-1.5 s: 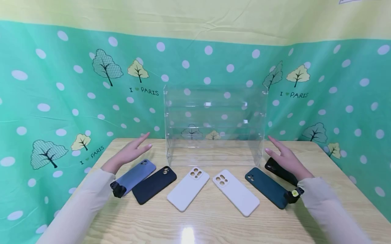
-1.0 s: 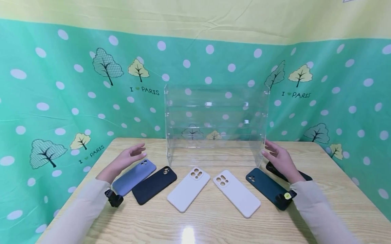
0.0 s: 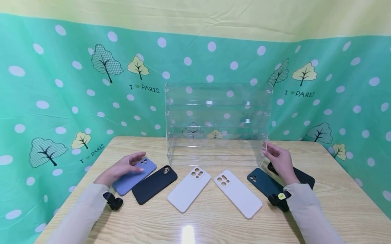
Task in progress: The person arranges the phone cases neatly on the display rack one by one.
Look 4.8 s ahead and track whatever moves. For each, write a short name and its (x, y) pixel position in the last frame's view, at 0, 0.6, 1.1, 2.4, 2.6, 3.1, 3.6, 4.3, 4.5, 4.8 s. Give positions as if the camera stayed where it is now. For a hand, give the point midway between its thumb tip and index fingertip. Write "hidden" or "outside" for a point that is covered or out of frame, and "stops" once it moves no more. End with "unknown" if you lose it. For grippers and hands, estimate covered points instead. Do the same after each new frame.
lavender phone case: (135, 176) (135, 176) (136, 176) (133, 164) (137, 156) (143, 131) (162, 114) (201, 95) (208, 86) (220, 69)
left hand: (141, 162) (142, 166) (143, 165) (136, 146) (136, 140) (137, 112) (154, 93) (191, 74) (198, 64) (208, 46)

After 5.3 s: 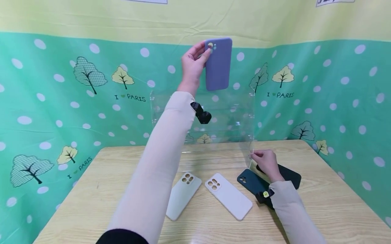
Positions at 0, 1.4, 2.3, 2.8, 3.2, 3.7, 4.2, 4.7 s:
lavender phone case: (218, 64) (223, 83) (222, 88) stops
left hand: (207, 43) (214, 65) (210, 74) (194, 86) (174, 117) (155, 148) (148, 170) (149, 175)

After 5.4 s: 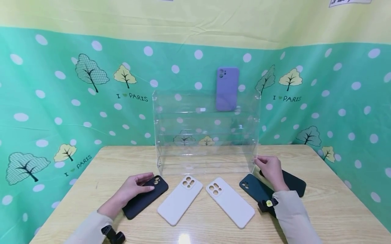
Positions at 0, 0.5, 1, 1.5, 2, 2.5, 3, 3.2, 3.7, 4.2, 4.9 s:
black phone case: (145, 197) (146, 198) (147, 198) (148, 197) (144, 201) (140, 201) (140, 190) (144, 181) (162, 144) (168, 106) (166, 70)
left hand: (150, 181) (151, 185) (152, 185) (153, 184) (150, 183) (146, 179) (143, 171) (143, 162) (156, 126) (161, 86) (150, 48)

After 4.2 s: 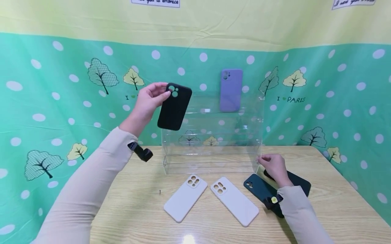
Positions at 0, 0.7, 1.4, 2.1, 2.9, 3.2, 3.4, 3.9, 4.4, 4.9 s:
black phone case: (175, 106) (172, 72) (182, 77) (182, 88) (185, 91) stops
left hand: (167, 88) (158, 52) (169, 59) (169, 68) (172, 72) (168, 74) (167, 79) (181, 120) (189, 166) (189, 179)

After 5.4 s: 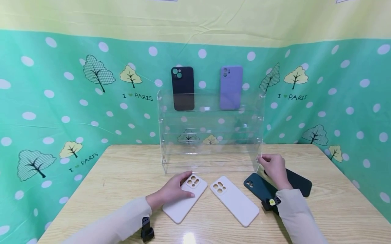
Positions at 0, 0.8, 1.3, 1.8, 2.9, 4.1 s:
white phone case: (185, 199) (185, 200) (185, 201) (181, 199) (182, 137) (181, 92)
left hand: (191, 184) (193, 188) (194, 182) (189, 174) (173, 111) (166, 70)

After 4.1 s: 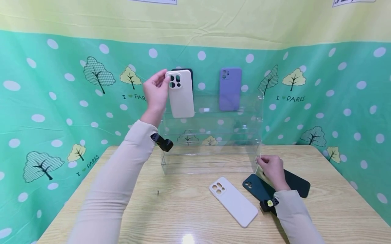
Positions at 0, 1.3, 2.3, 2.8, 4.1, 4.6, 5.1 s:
white phone case: (181, 94) (184, 112) stops
left hand: (165, 72) (171, 93) (167, 100) (158, 125) (159, 160) stops
right hand: (257, 159) (256, 159) (257, 159) (257, 159) (272, 169) stops

